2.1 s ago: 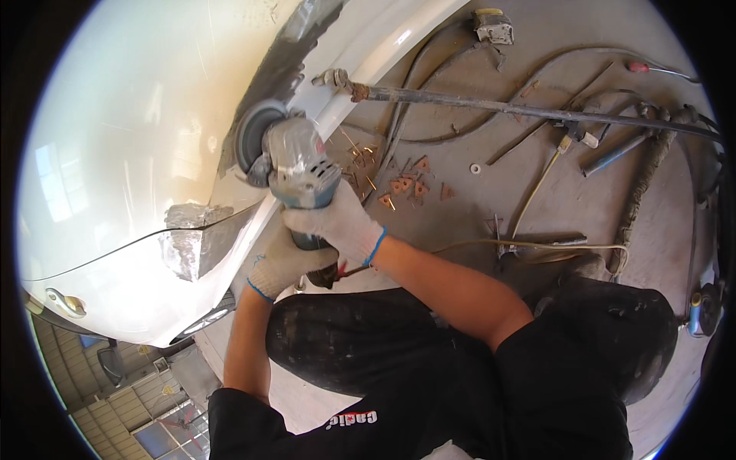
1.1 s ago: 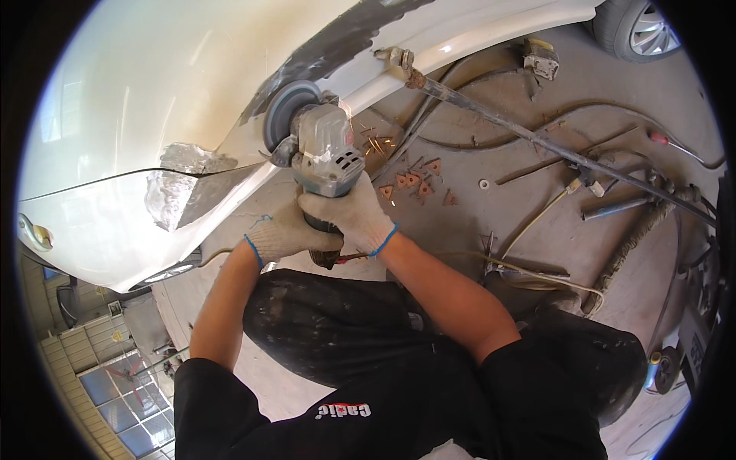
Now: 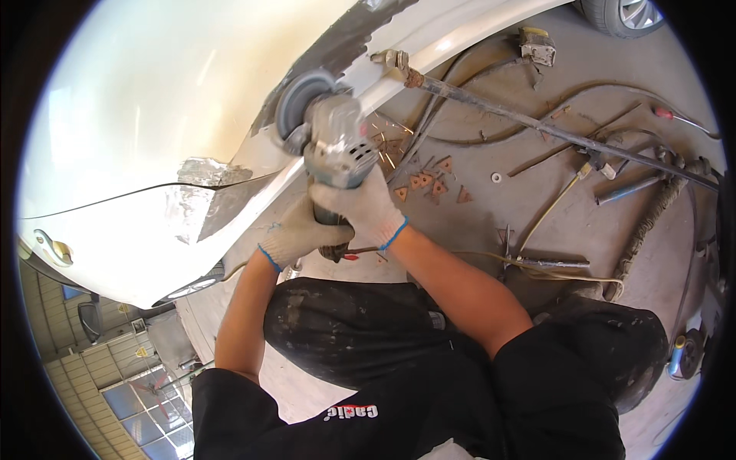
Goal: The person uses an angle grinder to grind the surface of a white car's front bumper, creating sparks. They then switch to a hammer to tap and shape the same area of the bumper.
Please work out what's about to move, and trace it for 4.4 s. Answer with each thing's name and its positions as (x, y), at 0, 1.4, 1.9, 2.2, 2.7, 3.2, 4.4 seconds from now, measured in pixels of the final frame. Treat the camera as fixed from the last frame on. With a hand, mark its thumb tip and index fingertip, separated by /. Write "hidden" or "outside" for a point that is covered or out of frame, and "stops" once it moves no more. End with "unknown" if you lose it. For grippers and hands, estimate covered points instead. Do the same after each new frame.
angle grinder: (333, 155) (354, 161) (359, 153) (364, 144) (358, 151) (359, 153) (336, 173)
left hand: (348, 239)/(345, 220) (364, 239)/(357, 203) (367, 229)/(362, 207) (369, 230)/(351, 184) (370, 228)/(352, 167) (364, 233)/(351, 189) (344, 248)/(340, 237)
right hand: (310, 193)/(311, 161) (329, 194)/(333, 173) (334, 187)/(337, 161) (335, 177)/(338, 148) (337, 179)/(339, 151) (333, 183)/(335, 155) (316, 203)/(312, 180)

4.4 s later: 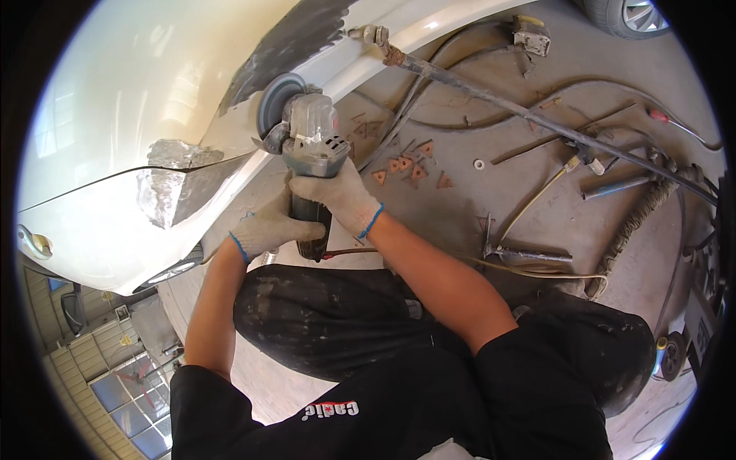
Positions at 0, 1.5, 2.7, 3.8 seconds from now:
angle grinder: (311, 155) (295, 168) (551, 108) (552, 107)
left hand: (317, 233)/(314, 221) (326, 240)/(326, 218) (242, 75)/(284, 47) (299, 25)/outside
right hand: (287, 186)/(285, 162) (281, 201)/(296, 156) (570, 90)/(560, 73) (569, 89)/(560, 73)

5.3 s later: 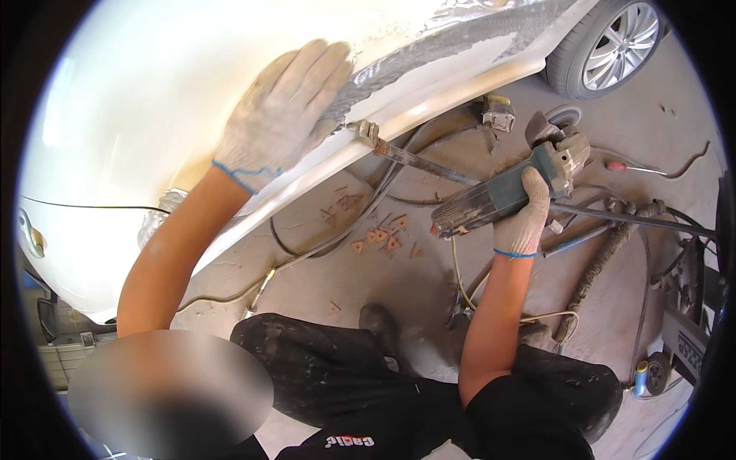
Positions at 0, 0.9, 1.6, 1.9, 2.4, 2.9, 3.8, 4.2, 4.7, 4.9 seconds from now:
angle grinder: (517, 186) (511, 187) (467, 191) (352, 184) (310, 211) (359, 177) (324, 198) (344, 169) (326, 174) (379, 141)
left hand: (322, 118)/(341, 64) (253, 182)/(248, 142) (299, 256)/(305, 219) (361, 276)/(372, 231) (355, 274)/(362, 234) (369, 273)/(377, 232) (358, 266)/(375, 237) (338, 203)/(382, 219) (375, 257)/(379, 217) (390, 249)/(391, 208)
right hand: (529, 171)/(527, 155) (536, 168)/(526, 154) (456, 177)/(467, 147) (308, 226)/(330, 177) (290, 248)/(317, 201) (314, 220)/(333, 184) (298, 240)/(328, 197) (314, 209)/(351, 173) (318, 206)/(350, 168) (339, 181)/(377, 148)

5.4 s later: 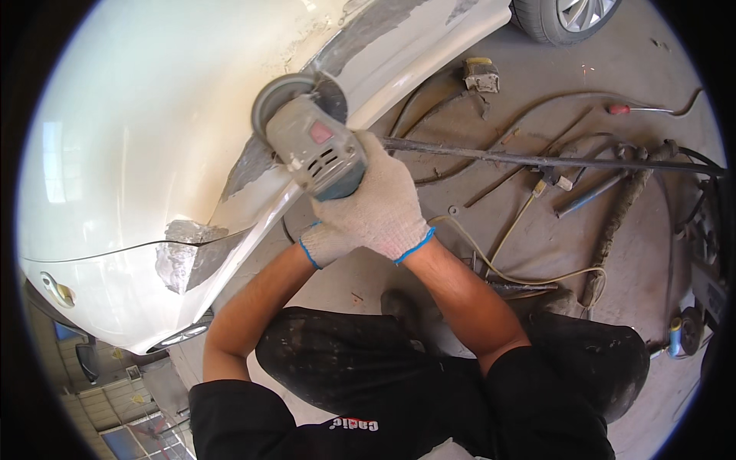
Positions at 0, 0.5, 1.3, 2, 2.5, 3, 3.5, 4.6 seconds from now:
angle grinder: (316, 149) (367, 105) (370, 95) (327, 131) (346, 122) (419, 118) (540, 132) (520, 131)
left hand: (399, 226)/(394, 195) (413, 223)/(400, 167) (410, 230)/(400, 167) (402, 228)/(394, 176) (375, 242)/(369, 197) (356, 266)/(356, 219) (382, 6)/outside (270, 164)/(248, 116)
right hand: (317, 182)/(356, 135) (341, 143)/(371, 109) (350, 129)/(383, 104) (326, 177)/(350, 137) (322, 162)/(345, 127) (391, 139)/(398, 111) (560, 110)/(552, 97) (535, 105)/(527, 89)

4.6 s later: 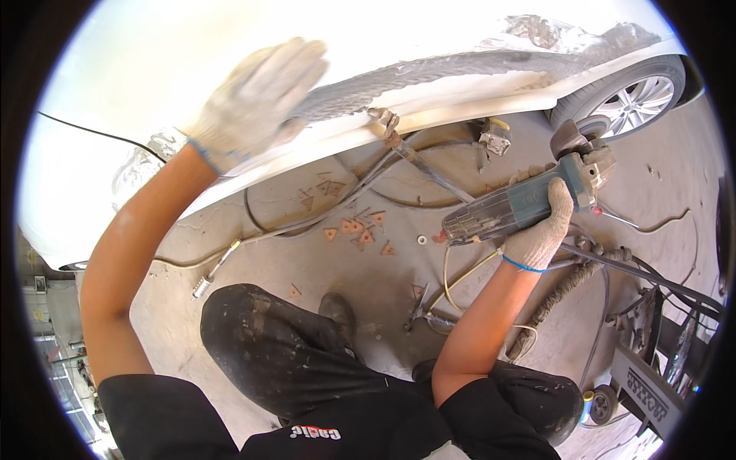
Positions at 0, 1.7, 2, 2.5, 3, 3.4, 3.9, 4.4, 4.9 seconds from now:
angle grinder: (532, 195) (531, 199) (529, 210) (515, 201) (518, 203) (513, 206) (473, 213) (451, 219) (384, 239)
left hand: (298, 118)/(318, 59) (338, 96)/(368, 45) (250, 146)/(247, 101) (306, 119)/(321, 68) (229, 173)/(206, 142) (249, 196)/(233, 160) (368, 274)/(380, 239) (396, 275)/(406, 241) (360, 316)/(358, 281)
right hand: (557, 182)/(549, 167) (561, 175)/(550, 164) (559, 183)/(548, 174) (547, 178)/(536, 169) (549, 178)/(537, 167) (544, 181)/(532, 170) (500, 193)/(492, 181) (478, 201)/(476, 190) (352, 253)/(377, 235)

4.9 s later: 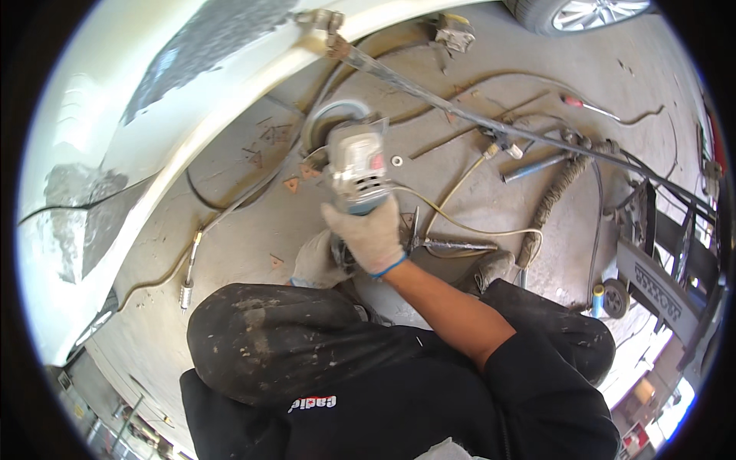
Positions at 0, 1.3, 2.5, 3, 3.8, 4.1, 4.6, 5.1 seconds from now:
angle grinder: (354, 178) (342, 196) (351, 206) stops
blue-handled body hammer: (543, 164) (543, 164) (567, 197) (578, 210) hidden outside (461, 20) (442, 6)
left hand: (352, 266)/(338, 228) (349, 228)/(339, 215) (307, 216)/(306, 199) (305, 199)/(306, 182) outside outside (237, 74)/(191, 14) (239, 79)/(192, 16)
right hand: (322, 207)/(344, 175) (333, 218)/(355, 201) (573, 227)/(568, 217) (586, 253)/(576, 243) unknown

